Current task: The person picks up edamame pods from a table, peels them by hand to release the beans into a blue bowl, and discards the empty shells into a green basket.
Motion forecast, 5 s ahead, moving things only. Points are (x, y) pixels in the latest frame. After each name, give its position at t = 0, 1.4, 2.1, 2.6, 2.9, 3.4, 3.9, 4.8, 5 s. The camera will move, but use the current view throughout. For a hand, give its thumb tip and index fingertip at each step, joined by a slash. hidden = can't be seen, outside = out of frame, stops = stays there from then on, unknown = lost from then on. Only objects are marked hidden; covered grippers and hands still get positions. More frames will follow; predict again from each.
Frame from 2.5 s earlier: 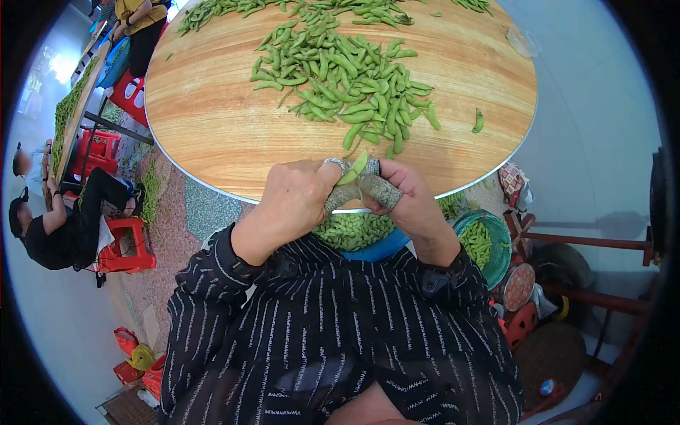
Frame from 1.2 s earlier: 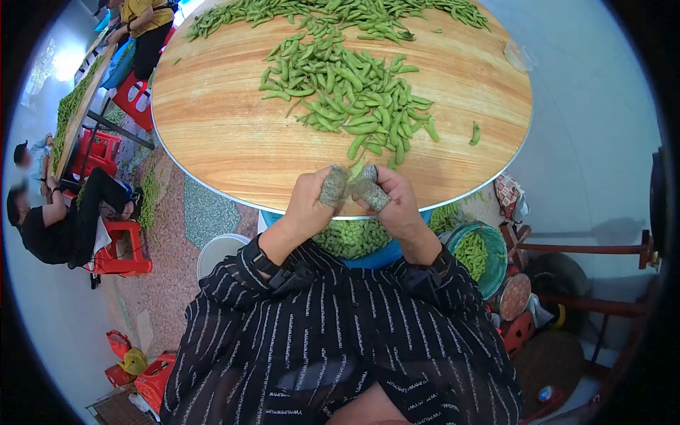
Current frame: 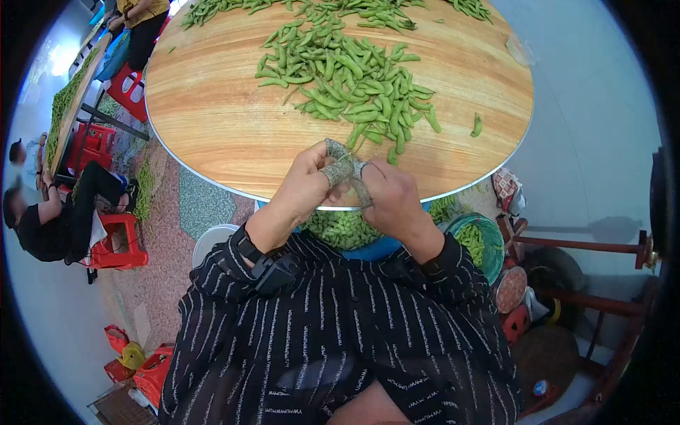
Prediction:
green edamame pod: (352, 166) (454, 126) stops
green edamame pod: hidden (355, 140) (367, 152) (370, 159) (366, 158) (354, 163) (354, 172) (351, 172) (389, 164)
left hand: (349, 167)/(350, 160) (355, 151)/(339, 141) (354, 181)/(352, 164) (351, 184)/(356, 161) (356, 181)/(358, 163) (366, 162)/(357, 152) (351, 156)/(352, 162) (352, 185)/(354, 172) (345, 204)/(347, 191)
right hand: (369, 185)/(362, 176) (385, 170)/(378, 159) (382, 168)/(373, 161) (377, 168)/(370, 166) (370, 171)/(364, 163) (365, 177)/(357, 165) (367, 176)/(363, 179) (358, 185)/(355, 181) (397, 173)/(395, 166)

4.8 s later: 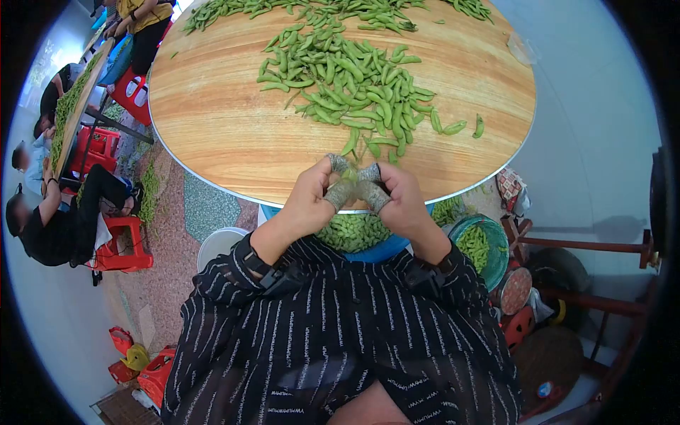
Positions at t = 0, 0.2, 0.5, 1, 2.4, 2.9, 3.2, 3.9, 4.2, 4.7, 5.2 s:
green edamame pod: (352, 175) (390, 167) (457, 119) hidden hidden hidden hidden hidden hidden hidden hidden
green edamame pod: (350, 141) (350, 141) (350, 141) (356, 147) (351, 172) (358, 167) (365, 174) (363, 175) (366, 176) (359, 175) (364, 162)
left hand: (353, 189)/(354, 175) (346, 208)/(348, 195) (354, 184)/(352, 173) (351, 165)/(343, 149) (359, 183)/(360, 185) (345, 172)/(344, 153) (355, 184)/(346, 159) (347, 190)/(345, 173) (351, 175)/(356, 188) (367, 182)/(354, 174) (350, 168)/(354, 163)
right hand: (359, 188)/(356, 184) (397, 176)/(396, 169) (473, 152)/(474, 140) (377, 178)/(367, 165) (373, 178)/(368, 168) (386, 173)/(375, 164) (375, 186)/(368, 178) (374, 182)/(370, 174) (371, 183)/(361, 174) (371, 182)/(366, 181) (373, 172)/(369, 169)

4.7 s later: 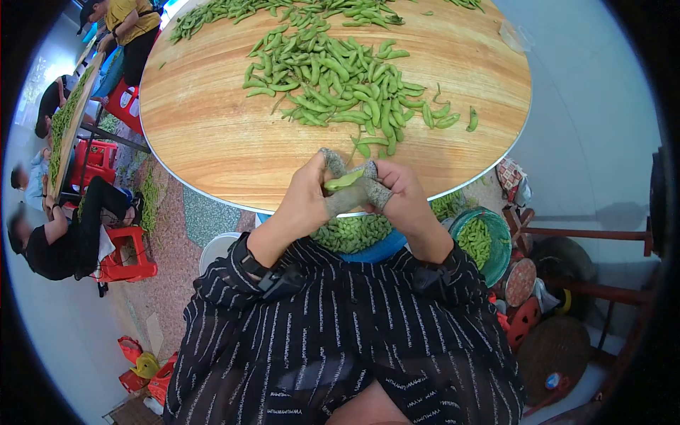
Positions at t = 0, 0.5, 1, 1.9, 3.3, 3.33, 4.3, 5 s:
green edamame pod: (345, 180) (349, 166) (430, 144) (438, 139) stops
green edamame pod: hidden hidden hidden (384, 138) (365, 170) (364, 171) (354, 173) (351, 176)
left hand: (355, 185)/(342, 177) (336, 173)/(340, 167) (336, 207)/(350, 198) (378, 147)/(375, 140) (345, 186)/(351, 177) (345, 187)/(350, 177) (333, 151)/(351, 176) (347, 182)/(352, 178)
right hand: (358, 186)/(353, 185) (359, 176)/(355, 173) (439, 159)/(434, 142) (446, 147)/(446, 127) (381, 175)/(372, 184) (381, 176)/(372, 184) (363, 181)/(356, 173) (365, 195)/(363, 184)

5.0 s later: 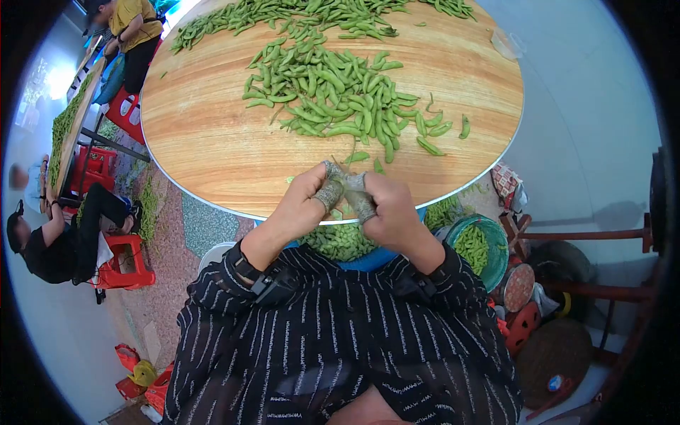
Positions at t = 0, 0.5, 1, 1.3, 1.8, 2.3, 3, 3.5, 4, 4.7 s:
green edamame pod: (346, 183) (348, 190) (425, 140) hidden hidden hidden hidden hidden hidden hidden
green edamame pod: hidden hidden hidden hidden (338, 126) (355, 161) (354, 168) (356, 176) stops
left hand: (342, 189)/(347, 185) (345, 184)/(349, 182) (346, 200)/(356, 189) (341, 142)/(344, 128) (328, 139)/(328, 127) (346, 174)/(335, 149) (338, 196)/(333, 179) (338, 207)/(342, 181) (330, 173)/(340, 183) (338, 184)/(341, 184)
right hand: (360, 201)/(358, 190) (363, 204)/(361, 193) (439, 158)/(437, 143) (425, 165)/(424, 148) (369, 185)/(365, 160) (364, 177)/(354, 162) (366, 182)/(356, 179) (363, 193)/(355, 186) (352, 195)/(347, 188) (365, 192)/(353, 182)

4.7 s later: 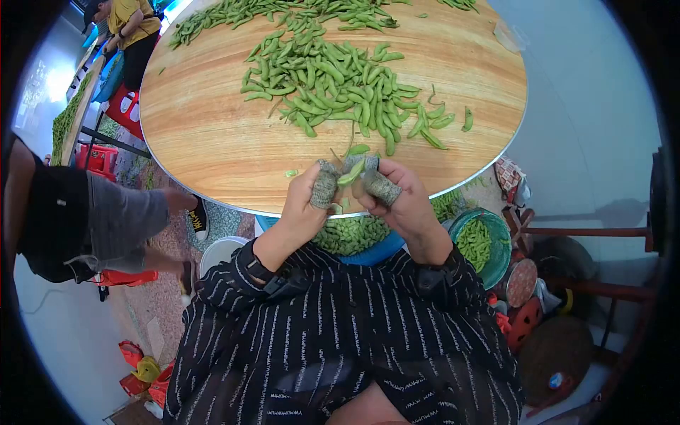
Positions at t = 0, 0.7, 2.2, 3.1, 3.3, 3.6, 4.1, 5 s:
green edamame pod: (352, 173) (346, 177) (349, 180) (354, 170) (356, 172) (352, 175) (384, 180) hidden
short edamame pod: (358, 150) (358, 150) (358, 150) (358, 150) (358, 150) (358, 150) (358, 150) (354, 165)
left hand: (336, 178)/(340, 177) (347, 187)/(344, 190) (346, 190)/(345, 176) (341, 197)/(335, 186) (354, 199)/(348, 192) (344, 185)/(345, 185) (347, 221)/(358, 206) (348, 165)/(352, 154)
right hand: (364, 185)/(352, 176) (358, 189)/(348, 187) (368, 180)/(359, 171) (361, 186)/(355, 181) (358, 191)/(354, 188) (357, 195)/(354, 183) (384, 194)/(376, 175) (367, 180)/(357, 163)

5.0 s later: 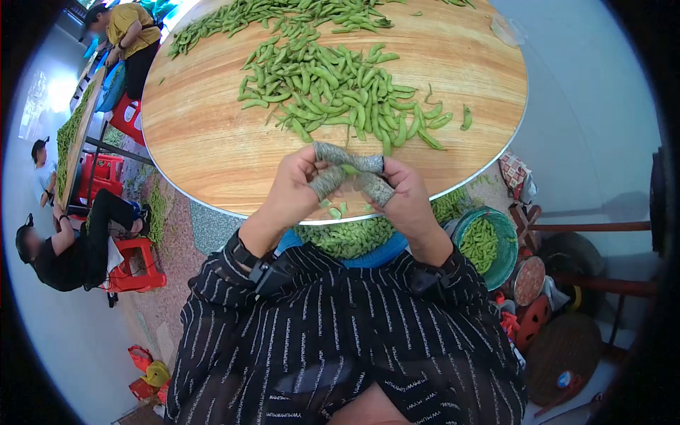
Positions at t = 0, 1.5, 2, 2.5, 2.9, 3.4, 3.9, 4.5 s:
short edamame pod: (348, 170) (351, 186) (349, 191) (404, 159) hidden hidden hidden hidden
thin bean stem: (347, 136) (347, 136) (347, 136) (347, 136) (347, 136) (325, 167) (345, 168) (424, 29)
left hand: (341, 171)/(346, 160) (341, 199)/(342, 176) (338, 200)/(341, 195) (316, 205)/(322, 188) (310, 210)/(316, 197) (315, 210)/(317, 199) (329, 181)/(328, 175) (360, 167)/(359, 155)
right hand: (361, 184)/(351, 168) (355, 201)/(348, 185) (355, 210)/(350, 196) (412, 165)/(409, 152) (394, 174)/(385, 164) (346, 159)/(344, 154) (370, 159)/(361, 156) (421, 52)/(407, 40)

